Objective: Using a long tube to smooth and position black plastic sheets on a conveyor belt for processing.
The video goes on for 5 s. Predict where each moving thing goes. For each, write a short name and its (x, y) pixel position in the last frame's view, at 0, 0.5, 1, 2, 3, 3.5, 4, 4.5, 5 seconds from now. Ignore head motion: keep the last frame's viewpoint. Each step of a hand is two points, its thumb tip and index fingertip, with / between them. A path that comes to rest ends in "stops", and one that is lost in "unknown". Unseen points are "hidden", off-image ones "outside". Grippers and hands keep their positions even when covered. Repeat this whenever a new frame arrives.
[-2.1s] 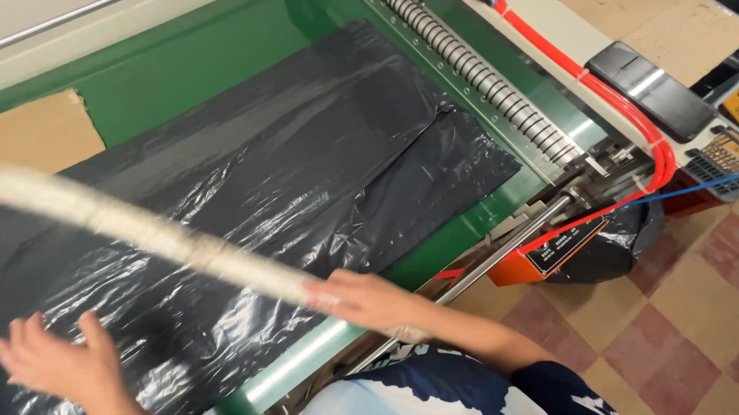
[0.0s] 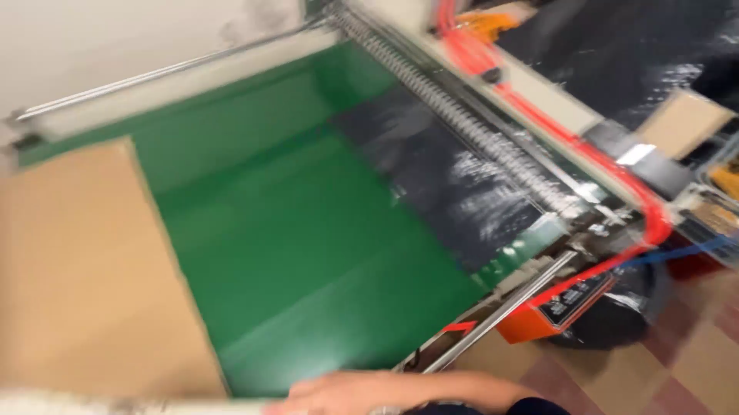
long white tube with red markings: (196, 408) (180, 402) (419, 248) (441, 246) outside (370, 269) (306, 277) outside (277, 308)
black plastic sheet: hidden (110, 347) (226, 280) (255, 247) (327, 234) hidden hidden hidden hidden
left hand: (81, 347)/(61, 343) (53, 410)/(48, 404) (213, 335)/(186, 324) (242, 334)/(221, 320) (135, 359)/(122, 378) (372, 230)/(350, 236) (302, 229)/(293, 232) (89, 379)/(96, 389) (273, 269)/(253, 282)
right hand: outside/(265, 413) (286, 407)/(260, 390) (421, 247)/(412, 228) (434, 250)/(430, 222) (566, 289)/(566, 279) (564, 293)/(567, 290) (562, 293)/(568, 295) (563, 291)/(568, 291) (583, 296)/(592, 302)

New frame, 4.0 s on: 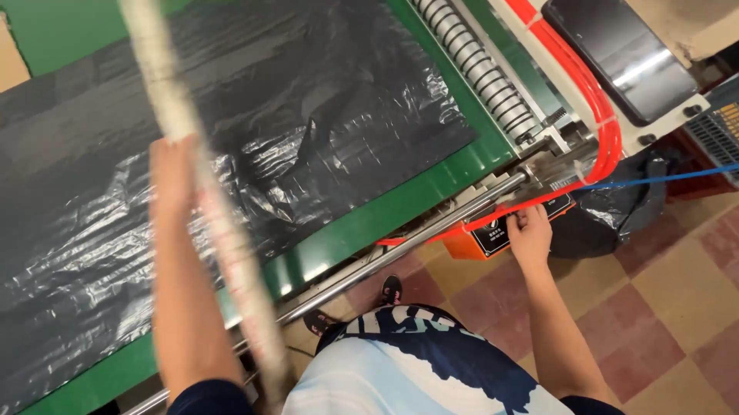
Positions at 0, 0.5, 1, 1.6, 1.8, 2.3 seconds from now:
long white tube with red markings: (208, 194) (30, 412) (194, 221) (263, 151) (173, 158) (51, 322)
left hand: (192, 139)/(191, 140) outside/(5, 291) (181, 180)/(165, 193) (219, 62)/(214, 55) outside outside
right hand: (513, 218)/(519, 221) (516, 216)/(520, 217) (530, 225)/(538, 232) (267, 211)/(274, 143) (227, 205)/(186, 144) (183, 325)/(151, 308)

